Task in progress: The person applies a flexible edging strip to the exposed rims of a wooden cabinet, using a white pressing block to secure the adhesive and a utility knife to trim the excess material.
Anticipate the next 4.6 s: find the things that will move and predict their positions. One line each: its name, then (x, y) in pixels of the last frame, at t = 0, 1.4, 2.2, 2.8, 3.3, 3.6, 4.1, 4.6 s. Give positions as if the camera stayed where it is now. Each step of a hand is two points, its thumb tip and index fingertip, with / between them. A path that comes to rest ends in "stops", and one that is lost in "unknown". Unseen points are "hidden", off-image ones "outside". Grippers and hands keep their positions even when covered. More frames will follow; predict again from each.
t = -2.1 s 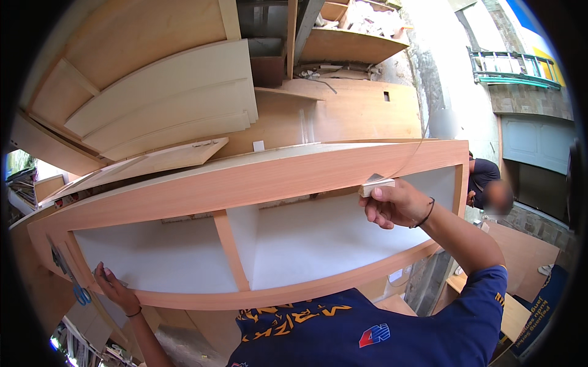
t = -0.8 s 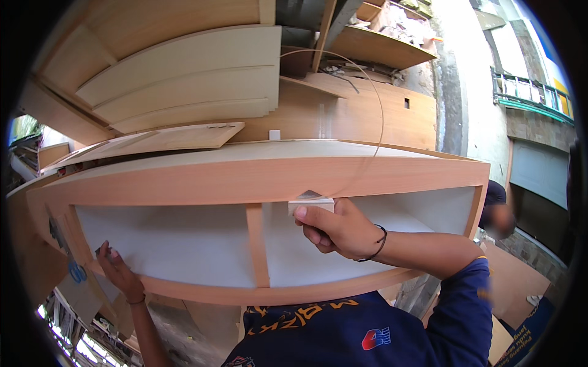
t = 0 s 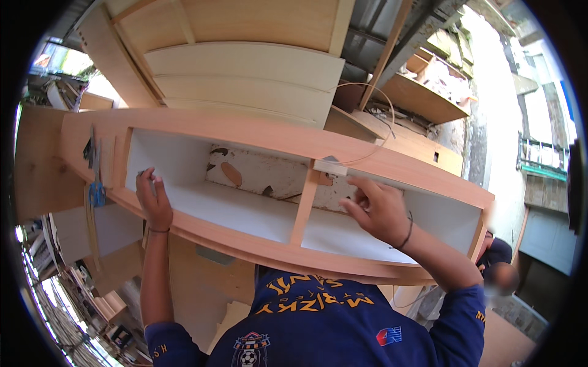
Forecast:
small white trimming block: (331, 167) (324, 157) (329, 174) (323, 173) (299, 162) (279, 154) (241, 143) (212, 137)
thin metal knife blade: (147, 175) (342, 187) (350, 205) (344, 203) (320, 192) (301, 183) (261, 167) (230, 153)
left hand: (157, 176)/(153, 168) (319, 165)/(307, 161) (321, 183)/(313, 180) (316, 181)/(309, 180) (292, 168)/(289, 170) (272, 157)/(274, 160) (233, 143)/(237, 148) (207, 133)/(212, 138)
right hand: (343, 200)/(351, 187) (355, 171)/(345, 163) (358, 184)/(352, 177) (352, 181)/(345, 176) (332, 173)/(324, 166) (314, 164)/(298, 157) (276, 146)/(253, 145) (242, 136)/(220, 136)

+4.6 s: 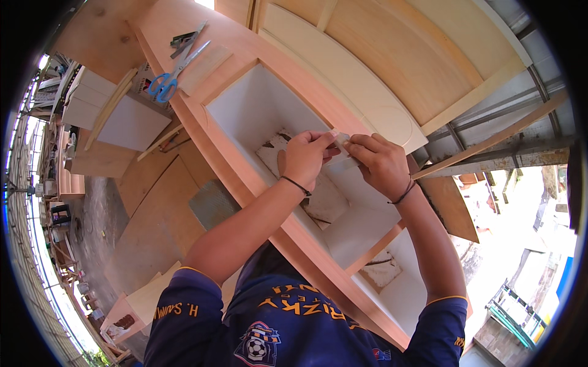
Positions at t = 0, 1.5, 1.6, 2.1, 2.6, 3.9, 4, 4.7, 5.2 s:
small white trimming block: (339, 140) (273, 72) (272, 71) (267, 71) (273, 73) (355, 311) (371, 321) (408, 320) (429, 314)
thin metal knife blade: (344, 165) (274, 86) (274, 85) (270, 84) (364, 83) (367, 296) (380, 307) (413, 333) (425, 310)
left hand: (334, 132)/(330, 138) (269, 66)/(270, 73) (267, 65)/(270, 73) (259, 66)/(270, 74) (276, 65)/(277, 72) (348, 317)/(365, 301) (365, 328)/(379, 313) (415, 321)/(419, 307) (427, 306)/(427, 303)
right hand: (362, 160)/(350, 147) (289, 77)/(279, 72) (289, 78)/(278, 72) (285, 77)/(274, 71) (374, 87)/(371, 76) (357, 312)/(355, 298) (367, 324)/(368, 310) (404, 343)/(414, 335) (412, 331)/(431, 326)

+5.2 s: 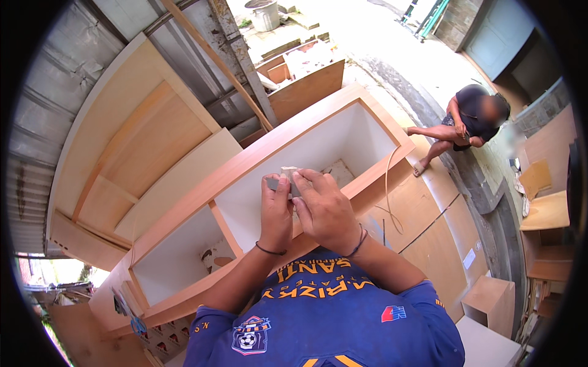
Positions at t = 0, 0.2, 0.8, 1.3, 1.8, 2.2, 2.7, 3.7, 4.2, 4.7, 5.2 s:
small white trimming block: (289, 176) (282, 173) (341, 142) (354, 122) (351, 122) (353, 118) (360, 113) (355, 115) (415, 156) (442, 179) (425, 139)
thin metal knife blade: (278, 185) (274, 182) (239, 141) (259, 139) (263, 145) (260, 149) (256, 150) (254, 147) (246, 141) (261, 140) (256, 238)
left hand: (280, 180)/(287, 175) (270, 172)/(285, 168) (235, 122)/(237, 128) (257, 140)/(254, 140) (266, 147)/(265, 152) (262, 151)/(260, 151) (259, 152)/(258, 152) (262, 150)/(257, 150) (261, 148)/(249, 147) (260, 135)/(273, 146) (263, 226)/(262, 222)
right hand: (301, 200)/(299, 174) (295, 189)/(296, 168) (347, 131)/(341, 135) (358, 110)/(355, 113) (353, 110)/(352, 118) (355, 107)/(352, 118) (363, 101)/(361, 108) (356, 109)/(354, 115) (420, 165)/(413, 162) (440, 186)/(443, 174) (435, 140)/(429, 125)

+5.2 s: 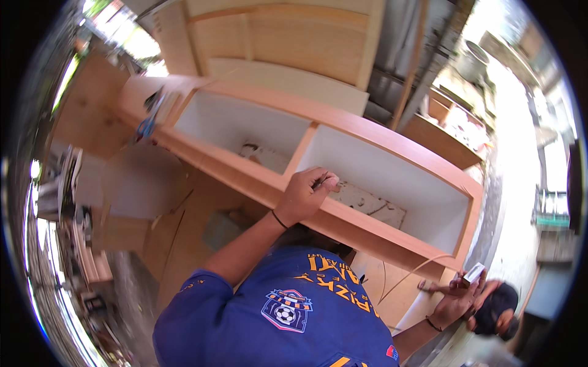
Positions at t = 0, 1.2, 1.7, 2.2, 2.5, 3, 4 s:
small white trimming block: (473, 274) (284, 140) (261, 160) (270, 151) (276, 144) (211, 97) (211, 92)
thin metal knife blade: (320, 183) (159, 189) (230, 247) (159, 193) (133, 133) (147, 104) (147, 104)
left hand: (336, 182)/(337, 179) (160, 181)/(165, 179) (230, 242)/(233, 246) (158, 186)/(162, 188) (135, 128)/(136, 133) (146, 102)/(147, 105) (146, 104)/(147, 105)
right hand: (477, 283)/(485, 270) (285, 129)/(286, 126) (261, 155)/(266, 148) (265, 155)/(273, 140) (269, 141)/(285, 131) (208, 96)/(218, 91) (206, 90)/(217, 85)

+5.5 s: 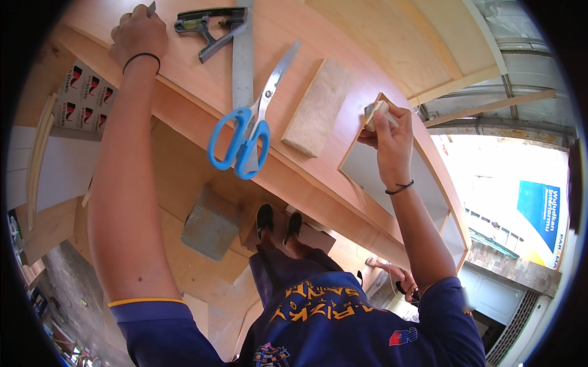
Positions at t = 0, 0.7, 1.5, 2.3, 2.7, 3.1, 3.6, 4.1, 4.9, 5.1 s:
small white trimming block: (376, 115) (361, 143) (362, 140) (366, 133) (361, 137) (366, 126) (369, 118) (373, 105) (362, 111) (348, 76)
right hand: (378, 112)/(383, 111) (363, 139)/(369, 135) (364, 140)/(369, 132) (376, 133)/(370, 131) (373, 132)/(364, 135) (377, 123)/(367, 124) (381, 113)/(370, 113) (385, 101)/(376, 102) (371, 111)/(360, 113) (356, 82)/(353, 76)

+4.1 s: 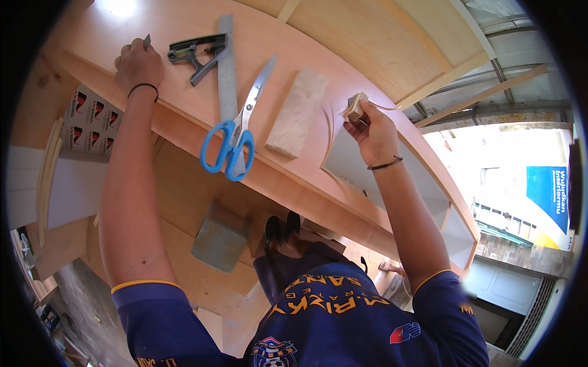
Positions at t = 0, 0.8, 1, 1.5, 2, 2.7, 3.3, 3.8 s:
small white trimming block: (355, 106) (342, 114) (325, 83) (317, 76) (419, 137) (443, 223) (457, 258) (454, 239)
thin metal knife blade: (147, 42) (143, 46) (142, 45) (129, 48) (116, 51) (431, 163) (414, 176) (407, 182)
left hand: (147, 46)/(142, 47) (144, 46)/(138, 51) (143, 45)/(137, 50) (135, 43)/(129, 50) (125, 46)/(121, 50) (436, 162)/(425, 170) (423, 209)/(416, 205) (408, 186)/(401, 181)
right hand: (365, 101)/(357, 103) (348, 112)/(341, 116) (333, 87)/(332, 82) (319, 84)/(321, 79) (418, 156)/(419, 147) (448, 231)/(446, 220) (459, 263)/(458, 253) (464, 239)/(456, 232)

